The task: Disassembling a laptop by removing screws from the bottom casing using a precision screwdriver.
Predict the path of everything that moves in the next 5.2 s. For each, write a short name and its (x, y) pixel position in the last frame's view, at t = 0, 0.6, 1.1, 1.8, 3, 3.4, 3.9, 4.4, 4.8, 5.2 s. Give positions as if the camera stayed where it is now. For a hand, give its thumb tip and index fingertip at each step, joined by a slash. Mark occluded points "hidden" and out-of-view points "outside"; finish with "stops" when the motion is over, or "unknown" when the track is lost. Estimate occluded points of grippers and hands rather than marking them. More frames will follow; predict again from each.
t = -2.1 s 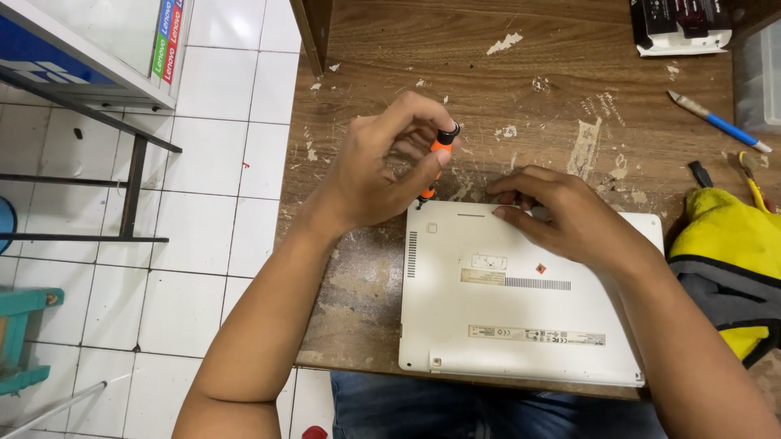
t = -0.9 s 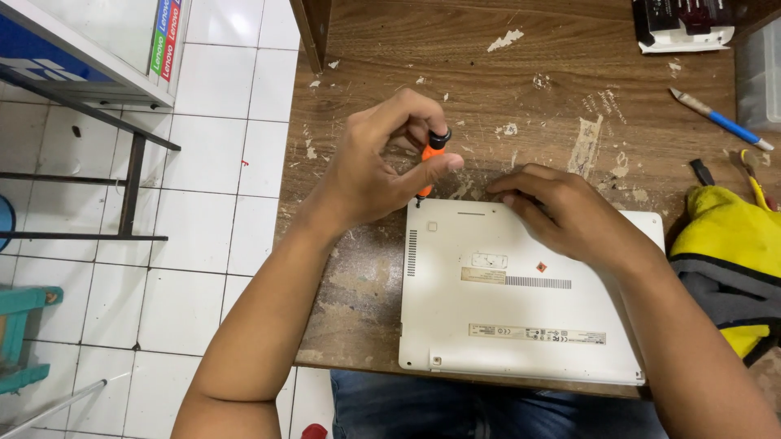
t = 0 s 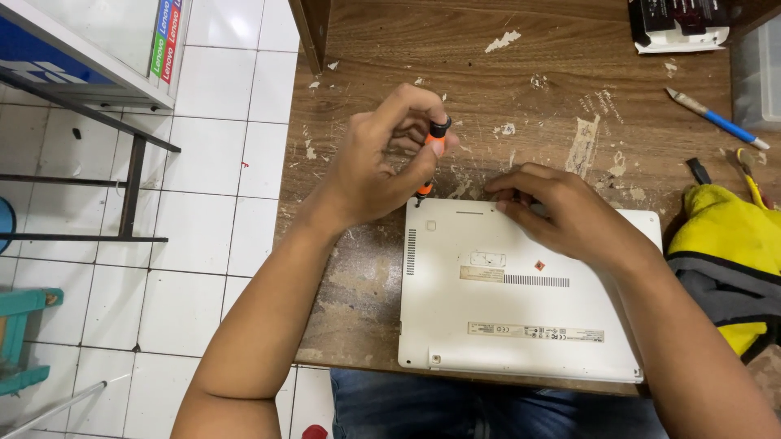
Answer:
orange and black precision screwdriver: (432, 156) (435, 159) (440, 161) (433, 163) (438, 165) (446, 164) stops
left hand: (445, 143)/(444, 122) (454, 149)/(449, 124) (460, 155)/(456, 134) (461, 159)/(450, 145) (462, 159)/(454, 144) (455, 165)/(465, 145) (455, 163)/(470, 141) (447, 170)/(465, 146) (469, 181)/(460, 143) (464, 175)/(462, 145)

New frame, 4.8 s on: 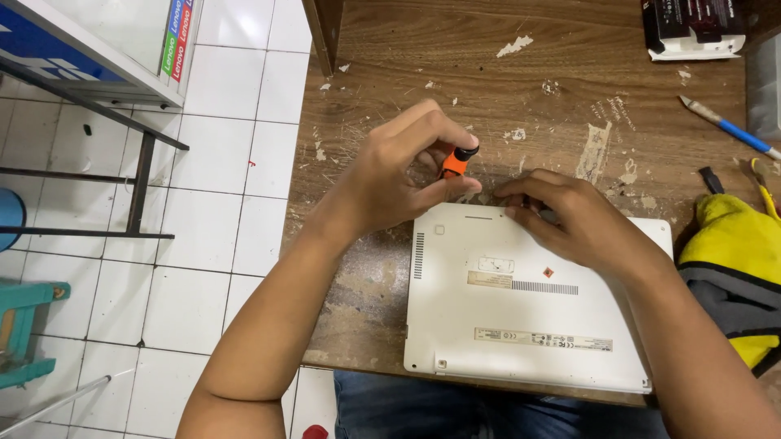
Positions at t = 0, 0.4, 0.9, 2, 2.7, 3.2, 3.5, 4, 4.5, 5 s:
left hand: (480, 187)/(471, 150) (475, 181)/(474, 152) (465, 174)/(477, 151) (454, 173)/(472, 139) (466, 175)/(465, 140) (460, 168)/(474, 146) (474, 184)/(465, 156) stops

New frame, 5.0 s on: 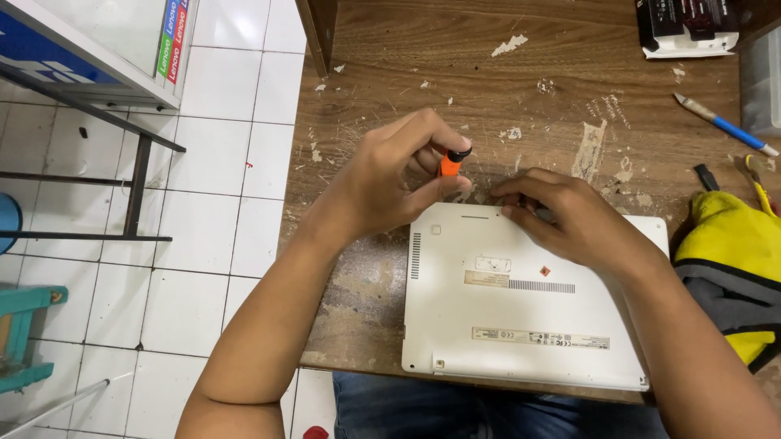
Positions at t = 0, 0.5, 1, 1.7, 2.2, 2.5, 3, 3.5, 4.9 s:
orange and black precision screwdriver: (448, 169) (449, 171) (438, 171) (475, 170) (477, 175) (479, 176) (478, 185) (477, 190) (477, 183)
left hand: (467, 185)/(460, 153) (468, 183)/(464, 159) (470, 174)/(445, 147) (490, 165)/(431, 149) (483, 161)/(428, 151) (483, 163)/(433, 154) (486, 173)/(433, 163) (488, 177)/(435, 170) (489, 185)/(447, 149)
right hand: (506, 211)/(490, 194) (506, 212)/(490, 194) (507, 212)/(490, 195) (502, 221)/(499, 201) (519, 209)/(516, 206) (533, 210)/(520, 206) (539, 207)/(540, 208) (592, 202)/(592, 195) (500, 220)/(495, 202)

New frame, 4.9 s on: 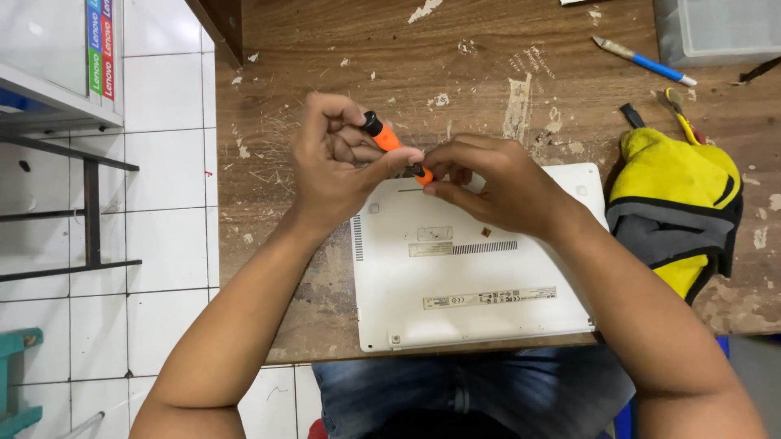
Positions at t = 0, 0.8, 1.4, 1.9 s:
orange and black precision screwdriver: (398, 150) (439, 176) (515, 203) (529, 222)
left hand: (410, 150)/(361, 120) (440, 176)/(429, 136) (527, 217)/(552, 186) (523, 237)/(550, 216)
right hand: (431, 185)/(422, 168) (438, 217)/(442, 200) (487, 239)/(501, 214) (500, 240)/(502, 228)

